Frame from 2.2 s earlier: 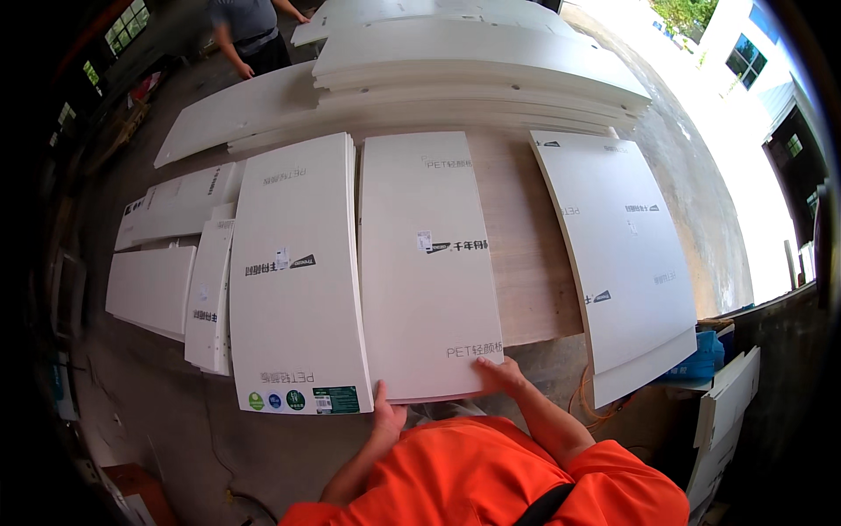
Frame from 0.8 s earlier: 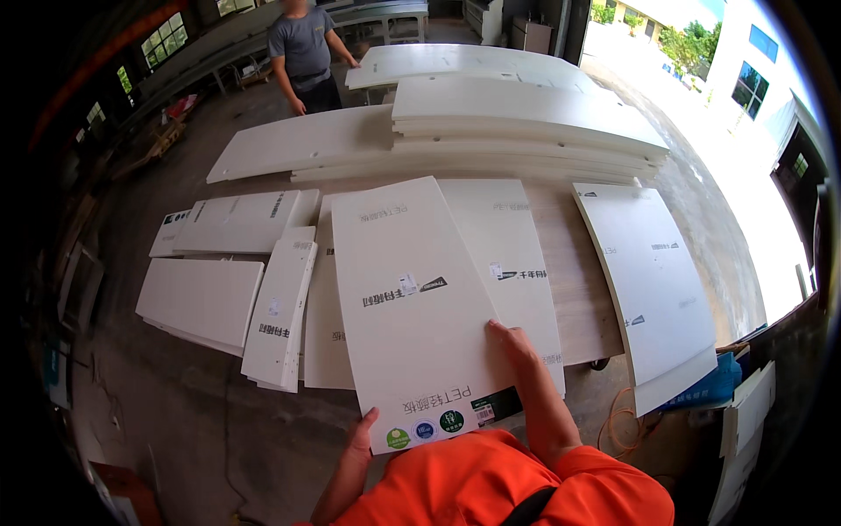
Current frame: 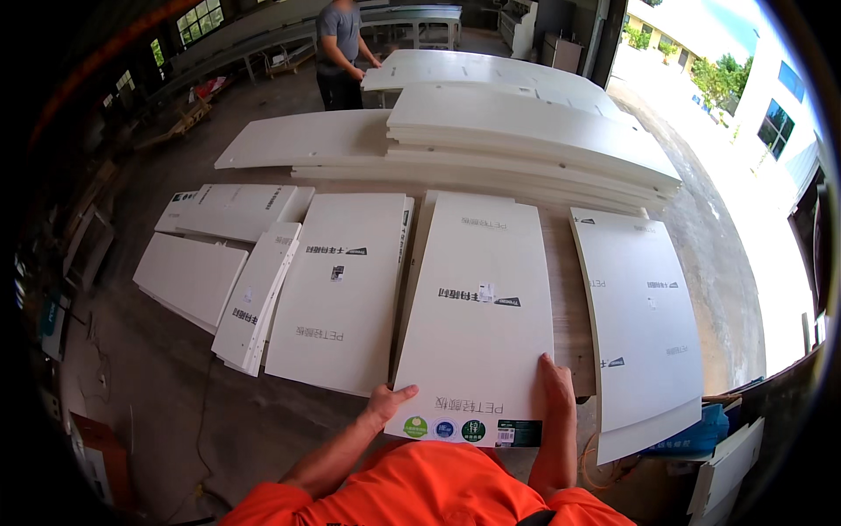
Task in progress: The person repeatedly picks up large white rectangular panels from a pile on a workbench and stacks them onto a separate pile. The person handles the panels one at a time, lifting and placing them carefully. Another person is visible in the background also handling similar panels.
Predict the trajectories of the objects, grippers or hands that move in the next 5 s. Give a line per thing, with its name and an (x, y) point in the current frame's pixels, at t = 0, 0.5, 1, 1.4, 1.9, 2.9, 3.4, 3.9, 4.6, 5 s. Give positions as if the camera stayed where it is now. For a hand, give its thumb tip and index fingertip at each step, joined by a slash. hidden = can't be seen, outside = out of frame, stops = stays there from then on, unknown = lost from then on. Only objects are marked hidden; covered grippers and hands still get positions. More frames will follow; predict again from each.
white panel with round colored logos: (476, 313) (469, 304) (485, 294) stops
white panel with black lettering at both ends: (234, 210) (234, 210) (234, 210) (234, 210) (234, 210) (234, 210) (238, 212) (222, 216) (218, 282) (240, 370)
left hand: (416, 387)/(417, 386) (389, 414)/(375, 404) (308, 370)/(316, 376) (285, 388)/(299, 384) (270, 351)/(284, 354) (178, 313)/(181, 319) (167, 269)/(173, 271) (192, 223)/(200, 225) (186, 272)/(201, 274) (215, 339)/(238, 340)
right hand: (547, 354)/(542, 372) (515, 347)/(538, 339) (352, 399)/(359, 356) (350, 396)/(368, 355) (351, 400)/(376, 361) (236, 238)/(256, 237) (263, 239)/(275, 246) (189, 242)/(196, 251) (214, 371)/(223, 374) (267, 485)/(272, 482)

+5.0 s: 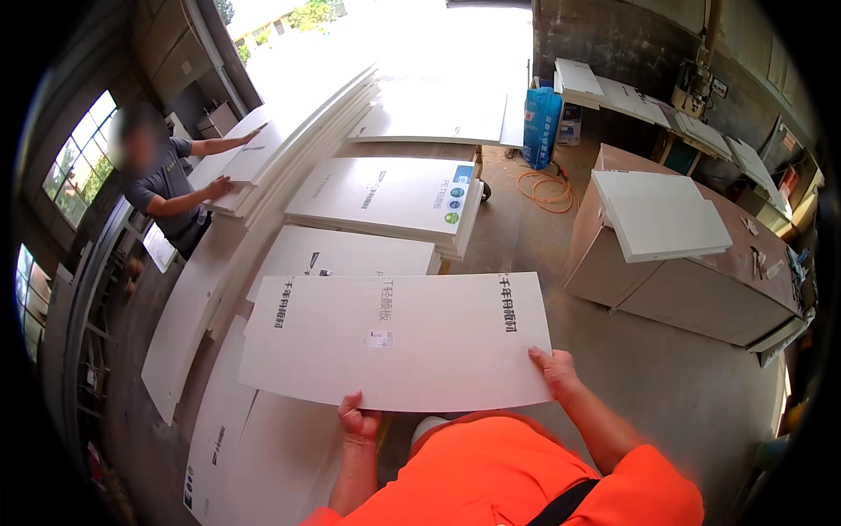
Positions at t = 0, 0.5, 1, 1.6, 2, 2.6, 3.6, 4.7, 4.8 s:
white panel with black lettering at both ends: (394, 339) (424, 223) (384, 199) (388, 199) (389, 206) (390, 204) (376, 190) stops
left hand: (357, 392)/(362, 369) (384, 252)/(388, 249) (358, 226)/(357, 235) (388, 230)/(377, 245) (408, 242)/(414, 256) (427, 237)/(413, 248) (473, 389)/(463, 399) outside outside
right hand: (531, 348)/(529, 355) (523, 249)/(523, 257) (454, 210)/(461, 219) (467, 185)/(477, 193) (457, 178)/(462, 185) (461, 181)/(462, 181) (433, 327)/(417, 312) (342, 423)/(321, 394) (330, 423)/(317, 388)

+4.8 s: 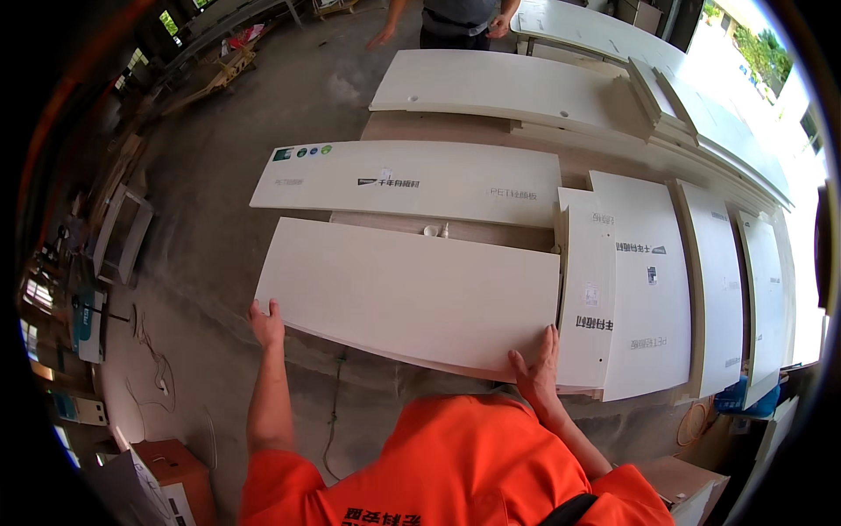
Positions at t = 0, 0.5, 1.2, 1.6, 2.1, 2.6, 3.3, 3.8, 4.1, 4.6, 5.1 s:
plain long white panels: (410, 292) (404, 305) (410, 309) (408, 312) (411, 301) (414, 307) (398, 317) (391, 315) (385, 295) (423, 224) (431, 218)
left hand: (271, 298)/(254, 300) (276, 255)/(277, 262) (268, 242)/(279, 248) (275, 236)/(282, 243) (274, 251)/(272, 250) (263, 257)/(266, 262) (263, 248)/(271, 260) (274, 240)/(274, 252) (278, 226)/(270, 241) (313, 183)/(304, 189) (318, 188)/(314, 199)
right hand: (515, 354)/(551, 328) (505, 368)/(550, 371) (528, 375)/(516, 399) (512, 393)/(496, 407) (508, 387)/(525, 402) (529, 391)/(540, 392) (520, 404)/(525, 409) (524, 393)/(505, 406) (523, 367)/(509, 397) (541, 245)/(547, 276) (540, 244)/(550, 261)

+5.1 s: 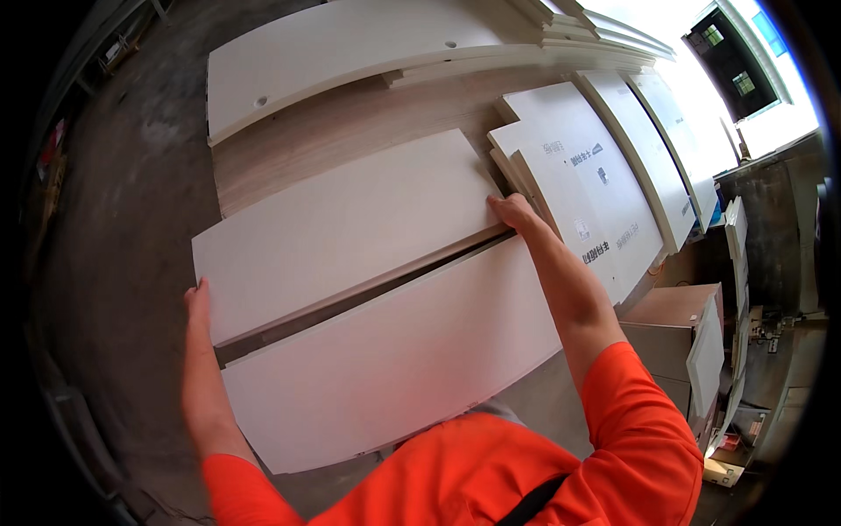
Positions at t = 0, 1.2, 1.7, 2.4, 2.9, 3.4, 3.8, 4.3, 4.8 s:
plain long white panels: (348, 230) (453, 212) stops
plain long white panel: (394, 358) (530, 322) (651, 290) (663, 198) (644, 164) (652, 170) (679, 225) (704, 304) (689, 314)
left hand: (203, 276)/(207, 290) (215, 327)/(231, 324) (585, 159)/(577, 169) (633, 158)/(621, 134) (638, 188)/(619, 182) (649, 195)/(632, 185) (658, 201)/(650, 203) (697, 309)/(694, 312) (677, 314)/(673, 316)
right hand: (491, 198)/(504, 208) (636, 308)/(620, 319) (681, 355)/(671, 360) (688, 275)/(679, 278) (675, 239)/(665, 243) (690, 244)/(682, 247) (716, 297)/(708, 300) (737, 367)/(728, 373) (713, 371)/(707, 381)

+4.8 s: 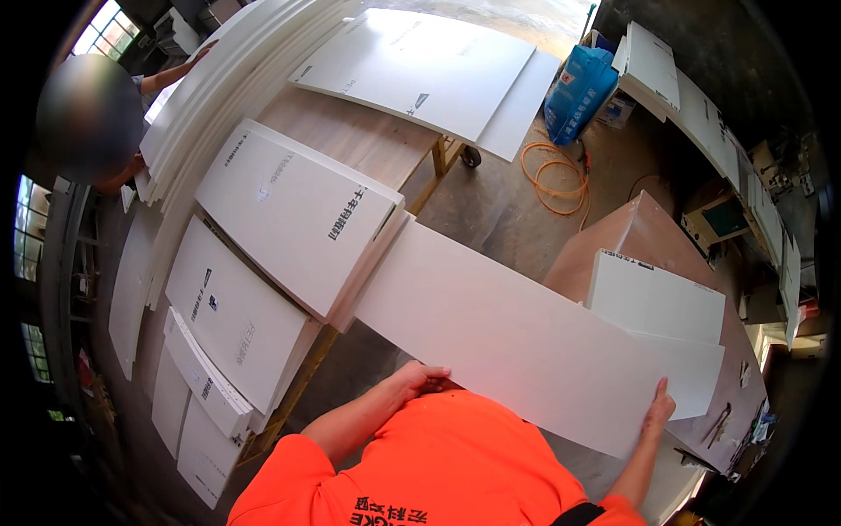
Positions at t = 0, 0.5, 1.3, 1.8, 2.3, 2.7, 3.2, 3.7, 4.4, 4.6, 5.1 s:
white panel with black lettering at both ends: (289, 208) (289, 208) (289, 214) (290, 212) (280, 215) (277, 197) (279, 205) (273, 201) (291, 216) (303, 223) (285, 215)
plain long white panel: (515, 339) (510, 341) (495, 333) (430, 300) (382, 285) (390, 270) (213, 163) stops
left hand: (449, 370)/(450, 370) (413, 360)/(400, 370) (383, 198)/(382, 195) (382, 195)/(383, 197) (377, 194)/(376, 199) (378, 192)/(377, 192) (311, 314)/(296, 318) (310, 299)/(305, 312) (359, 316)/(361, 329) (378, 349)/(392, 342) (362, 345)/(375, 332)
right hand: (664, 378)/(654, 398) (642, 391)/(630, 411) (643, 409)/(627, 419) (536, 344)/(524, 359) (425, 274)/(415, 289) (435, 249)/(457, 251) (356, 212)/(374, 212) (366, 209)/(380, 211) (413, 220)/(420, 223) (445, 239)/(450, 249) (425, 220)/(428, 231)

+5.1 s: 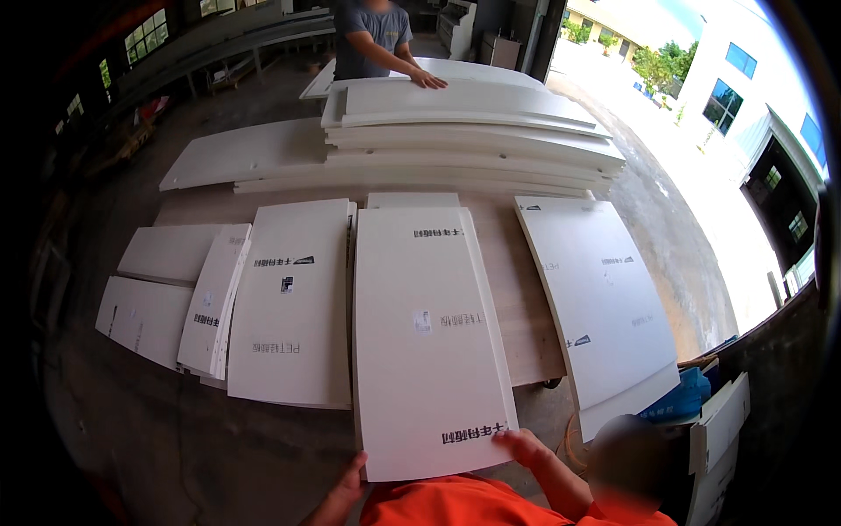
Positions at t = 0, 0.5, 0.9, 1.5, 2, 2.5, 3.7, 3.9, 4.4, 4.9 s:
white panel with black lettering at both ends: (426, 331) (418, 300) (416, 291) (411, 294) (409, 292) (421, 302) stops
left hand: (363, 455)/(377, 449) (366, 449)/(383, 445) (380, 413)/(393, 405) (378, 401)/(385, 401) (373, 417)/(379, 420) (295, 421)/(292, 429) outside outside outside outside
right hand: (500, 434)/(490, 437) (495, 404)/(489, 410) (505, 392)/(474, 401) (486, 387)/(486, 387) (500, 381)/(509, 378) (372, 468)/(400, 469) outside unknown

